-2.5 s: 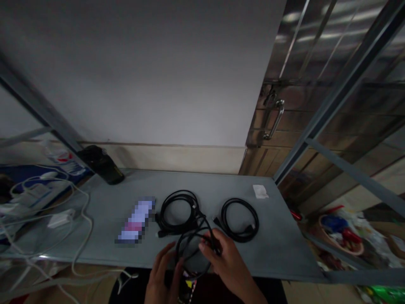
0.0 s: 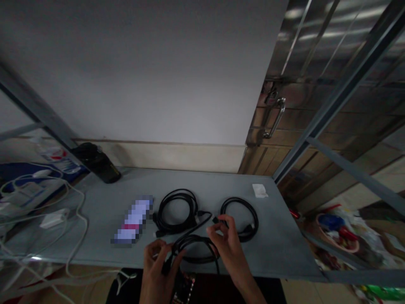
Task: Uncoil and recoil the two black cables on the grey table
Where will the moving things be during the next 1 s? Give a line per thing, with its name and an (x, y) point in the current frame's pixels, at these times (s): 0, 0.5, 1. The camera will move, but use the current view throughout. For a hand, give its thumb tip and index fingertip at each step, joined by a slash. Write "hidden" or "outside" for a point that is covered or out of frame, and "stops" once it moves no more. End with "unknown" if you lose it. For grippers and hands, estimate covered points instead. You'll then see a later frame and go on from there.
coiled black cable: (193, 248) (188, 244) (180, 211)
left hand: (182, 253)/(176, 247) (174, 236)/(175, 241) (168, 215)/(165, 208)
right hand: (210, 228)/(215, 222) (197, 243)/(199, 227) (195, 200)/(193, 206)

